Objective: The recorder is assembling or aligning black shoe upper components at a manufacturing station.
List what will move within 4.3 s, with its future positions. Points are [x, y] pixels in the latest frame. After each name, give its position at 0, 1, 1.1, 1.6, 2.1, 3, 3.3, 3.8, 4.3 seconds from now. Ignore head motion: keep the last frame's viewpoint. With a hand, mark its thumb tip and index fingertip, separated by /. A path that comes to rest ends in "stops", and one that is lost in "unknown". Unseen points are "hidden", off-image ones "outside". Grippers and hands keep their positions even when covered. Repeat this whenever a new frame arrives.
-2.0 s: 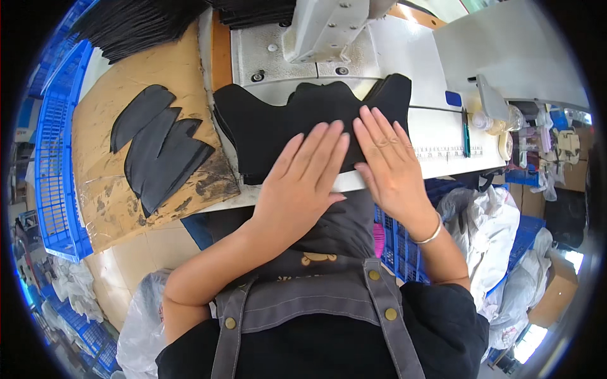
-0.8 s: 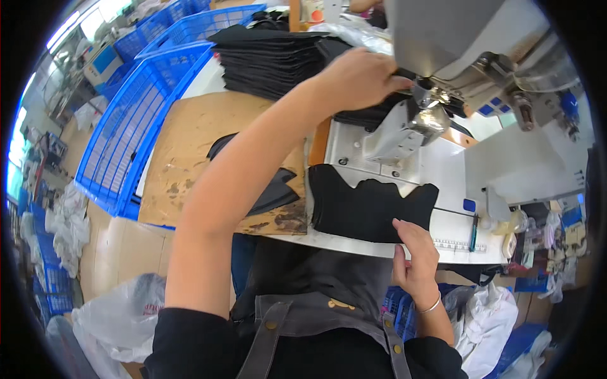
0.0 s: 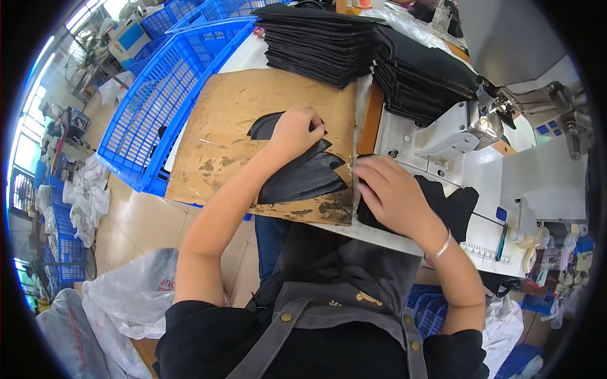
small black curved reinforcement piece: [302, 150] [203, 122] [251, 126] [430, 207] [422, 215] [425, 220] [425, 220] [414, 219] [417, 220]
left hand: [323, 129]/[313, 127] [171, 126]/[191, 117] [207, 119]/[234, 109] [399, 168]/[396, 152] [413, 226]/[399, 208] [418, 230]/[405, 204] [417, 230]/[405, 206] [400, 219]/[388, 205] [399, 227]/[400, 203]
right hand: [362, 188]/[358, 166] [310, 118]/[310, 108] [307, 143]/[302, 103] [427, 217]/[423, 202] [425, 229]/[434, 219] [431, 233]/[441, 223] [430, 231]/[440, 222] [423, 235]/[439, 218] [425, 234]/[441, 218]

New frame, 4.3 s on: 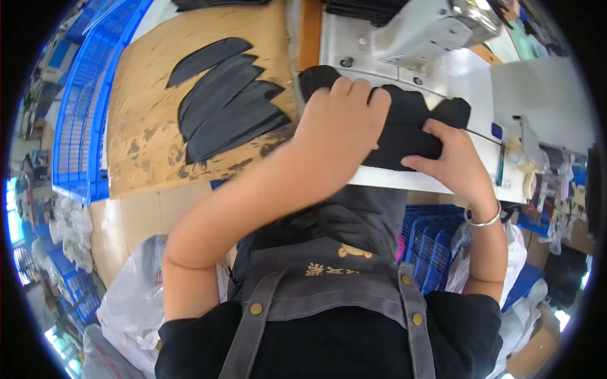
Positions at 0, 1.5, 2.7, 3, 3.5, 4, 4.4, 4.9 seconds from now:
large black shoe upper panel: [398, 118] [398, 118] outside outside outside stops
small black curved reinforcement piece: [394, 144] [411, 142] hidden hidden hidden hidden hidden hidden
small black curved reinforcement piece: [237, 131] [237, 131] hidden hidden [244, 129] [224, 131] [124, 154] [239, 141]
left hand: [371, 156]/[366, 126] [412, 176]/[414, 129] outside outside [266, 127]/[265, 104] [236, 126]/[223, 121] [80, 177]/[87, 167] [217, 189]/[193, 131]
right hand: [408, 161]/[424, 138] [441, 161]/[440, 135] [425, 172]/[428, 164] [409, 169]/[411, 161] [335, 161]/[323, 143] [289, 144]/[285, 128] [280, 134]/[285, 124] [282, 169]/[279, 134]

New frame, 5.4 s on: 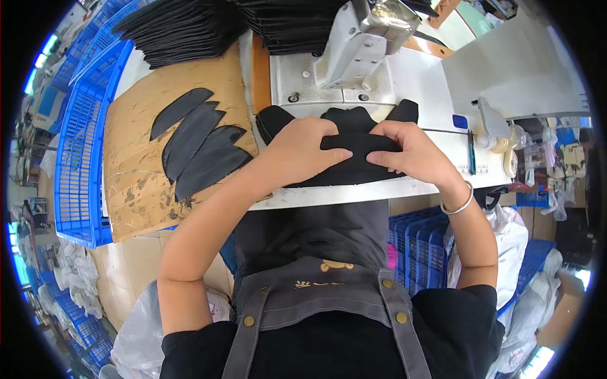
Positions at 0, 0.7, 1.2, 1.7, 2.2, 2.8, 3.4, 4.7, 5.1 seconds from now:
large black shoe upper panel: [349, 128] [349, 128] [349, 128] [349, 128] [349, 128] [349, 128] [349, 128] outside outside
small black curved reinforcement piece: [358, 147] [360, 155] [356, 157] [350, 159] [366, 159] [362, 155] [359, 163] hidden hidden
left hand: [348, 160]/[330, 142] [354, 172]/[333, 145] [344, 169]/[324, 151] [328, 162]/[310, 152] [355, 212]/[364, 157] unknown
right hand: [368, 160]/[369, 149] [373, 169]/[375, 148] [362, 172]/[371, 144] [365, 173]/[374, 144] [382, 155]/[395, 150] [394, 156]/[405, 156] [370, 191]/[365, 139] [384, 194]/[373, 165] [394, 204]/[386, 180]

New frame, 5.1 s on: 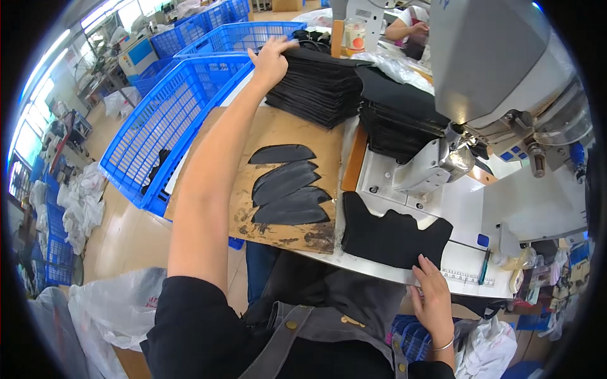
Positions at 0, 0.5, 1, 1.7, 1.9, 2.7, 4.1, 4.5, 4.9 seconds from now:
small black curved reinforcement piece: [286, 184] [291, 179] [291, 169] [187, 150] [182, 152] [246, 207] [404, 243] stops
overlapping black curved reinforcement pieces: [293, 208] [293, 208] [293, 208] [216, 186] [210, 186] [228, 188] stops
left hand: [280, 49]/[293, 39] [311, 186]/[304, 174] [289, 166]/[284, 163] [184, 154]/[179, 153] [178, 155]/[175, 155] [235, 205]/[229, 179] [389, 249]/[375, 234] stops
right hand: [414, 289]/[415, 269] [378, 251]/[371, 231] [316, 193]/[312, 171] [290, 187]/[280, 164] [239, 211]/[228, 184] [265, 245]/[263, 213] [409, 257]/[418, 246] stops

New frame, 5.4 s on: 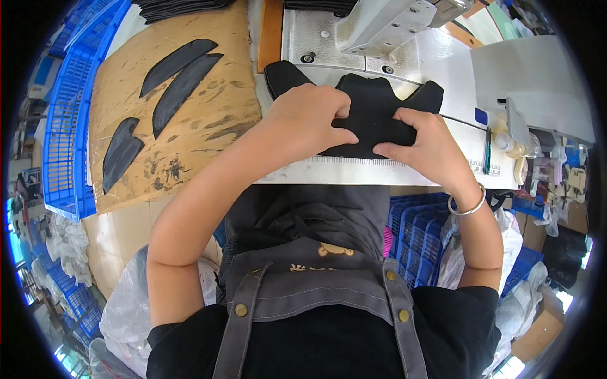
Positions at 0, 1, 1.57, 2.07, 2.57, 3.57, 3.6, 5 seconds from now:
small black curved reinforcement piece: [370, 131] [354, 132] [387, 133] [391, 132] [392, 132] [386, 138] stops
left hand: [351, 140]/[325, 120] [336, 130]/[315, 120] [357, 192]/[371, 136] [362, 191]/[378, 148] [361, 190]/[377, 147] [366, 165]/[368, 116] [361, 162]/[364, 117] [350, 170]/[361, 133]
right hand: [378, 150]/[394, 126] [379, 150]/[397, 125] [398, 137]/[411, 136] [404, 138]/[416, 141] [405, 140]/[418, 141] [407, 153]/[399, 120] [406, 155]/[398, 123] [397, 163]/[395, 129]

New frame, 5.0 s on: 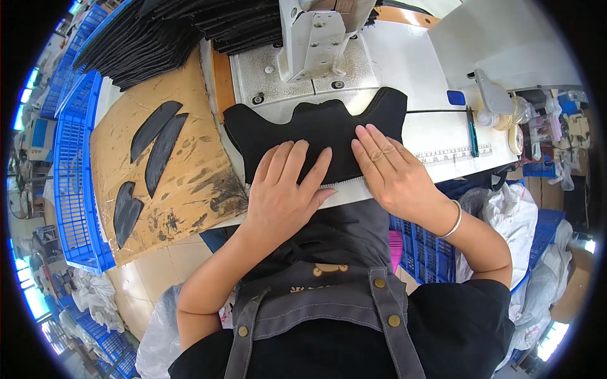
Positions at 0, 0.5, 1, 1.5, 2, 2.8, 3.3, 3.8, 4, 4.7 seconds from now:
large black shoe upper panel: [321, 135] [321, 135] [321, 135] [321, 135] [259, 139] outside outside stops
small black curved reinforcement piece: [153, 128] [153, 128] [153, 128] [153, 128] [153, 128] [153, 128] [153, 128] [166, 117] [156, 116] [328, 65]
small black curved reinforcement piece: [163, 152] [163, 152] [163, 152] [163, 152] [163, 152] [163, 152] [163, 152] [163, 152] [163, 152] [177, 138]
left hand: [327, 192]/[326, 155] [346, 245]/[343, 216] [321, 173]/[326, 154] [323, 169]/[316, 162] [295, 180]/[302, 142] outside [142, 142]/[137, 134] [144, 159]/[143, 147] [144, 143]/[140, 132] [162, 160]/[153, 155]

